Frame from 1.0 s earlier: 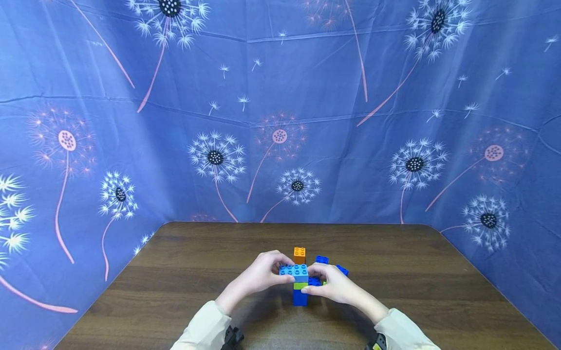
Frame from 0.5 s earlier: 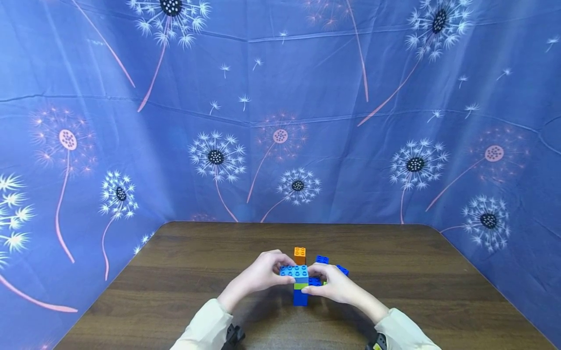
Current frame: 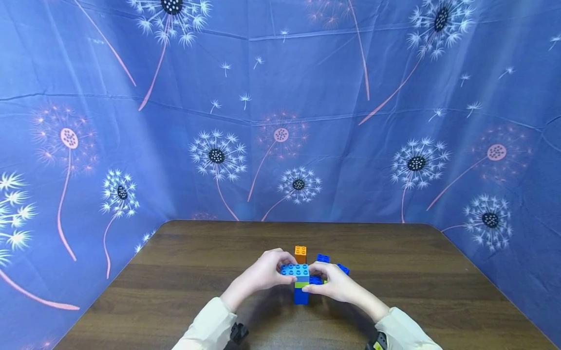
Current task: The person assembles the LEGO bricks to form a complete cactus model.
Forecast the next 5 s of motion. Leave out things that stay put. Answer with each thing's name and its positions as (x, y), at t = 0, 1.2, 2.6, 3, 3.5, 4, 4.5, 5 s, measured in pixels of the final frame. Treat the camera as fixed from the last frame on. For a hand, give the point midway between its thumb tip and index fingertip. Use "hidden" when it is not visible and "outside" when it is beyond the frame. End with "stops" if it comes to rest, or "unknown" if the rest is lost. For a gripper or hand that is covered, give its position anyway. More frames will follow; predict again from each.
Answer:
left hand: (301, 276) (302, 276) (300, 276) (299, 277) (297, 276) (291, 272) (286, 263) (279, 255)

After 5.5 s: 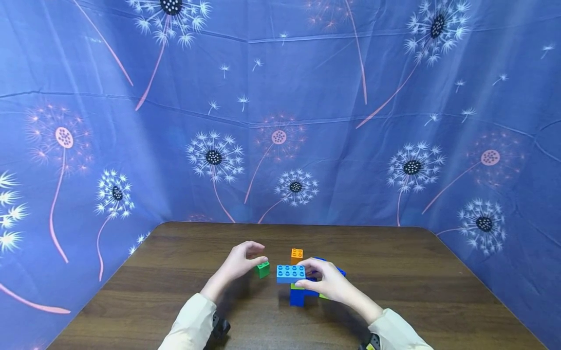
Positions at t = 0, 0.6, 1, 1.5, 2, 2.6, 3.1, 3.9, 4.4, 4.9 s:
green square brick: (263, 269) (263, 267) (263, 267) (261, 268) (261, 268) (261, 262) (261, 261) (265, 259) (267, 258) (270, 257)
left hand: (270, 256) (268, 261) (267, 266) (266, 266) (267, 268) (265, 262) (265, 260) (269, 258) (271, 256) (274, 255)

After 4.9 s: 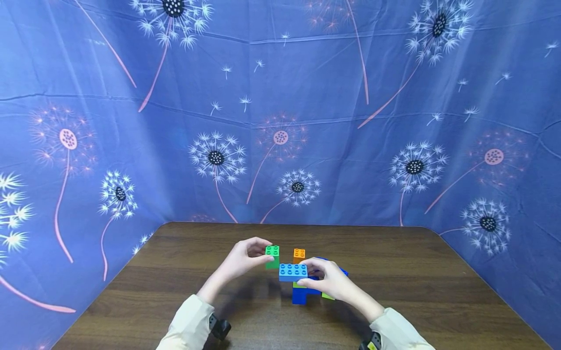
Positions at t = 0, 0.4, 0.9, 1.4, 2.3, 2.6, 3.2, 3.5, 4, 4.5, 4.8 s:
left hand: (276, 255) (278, 254) (277, 256) (279, 257) (283, 260) (283, 261) (284, 262) (284, 262) (284, 263) (286, 263) (289, 264)

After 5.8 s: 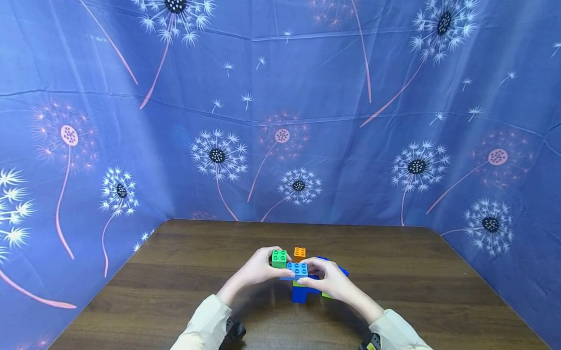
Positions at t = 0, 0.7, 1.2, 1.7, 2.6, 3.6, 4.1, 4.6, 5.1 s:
right hand: (303, 275) (303, 276) (303, 275) (307, 277) (323, 288) (331, 292) (332, 297) stops

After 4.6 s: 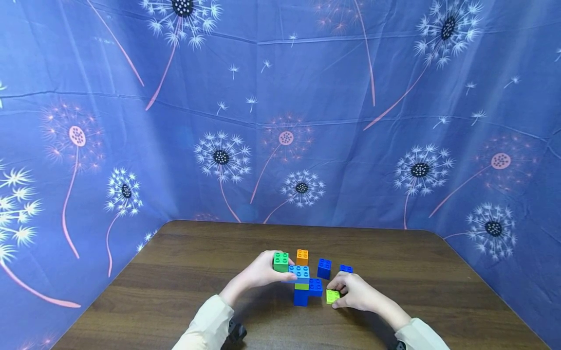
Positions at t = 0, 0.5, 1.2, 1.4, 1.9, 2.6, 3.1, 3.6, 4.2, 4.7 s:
flat lime green brick: (333, 297) (333, 298) (330, 288) (329, 286) (328, 281) (324, 280) stops
right hand: (336, 302) (336, 303) (332, 291) (333, 290) (332, 286) (328, 283) (325, 285) stops

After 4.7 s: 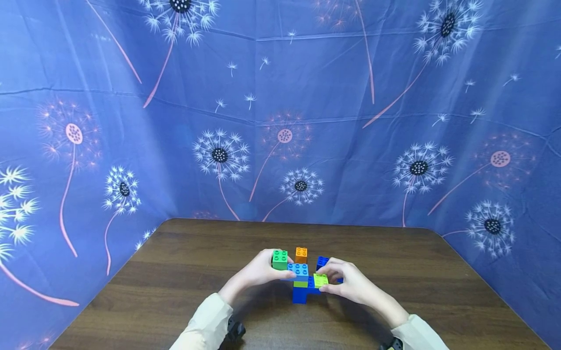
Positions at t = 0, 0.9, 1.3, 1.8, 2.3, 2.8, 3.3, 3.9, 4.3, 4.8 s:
right hand: (323, 285) (323, 285) (329, 280) (336, 273) (341, 272) (344, 269) (346, 270) stops

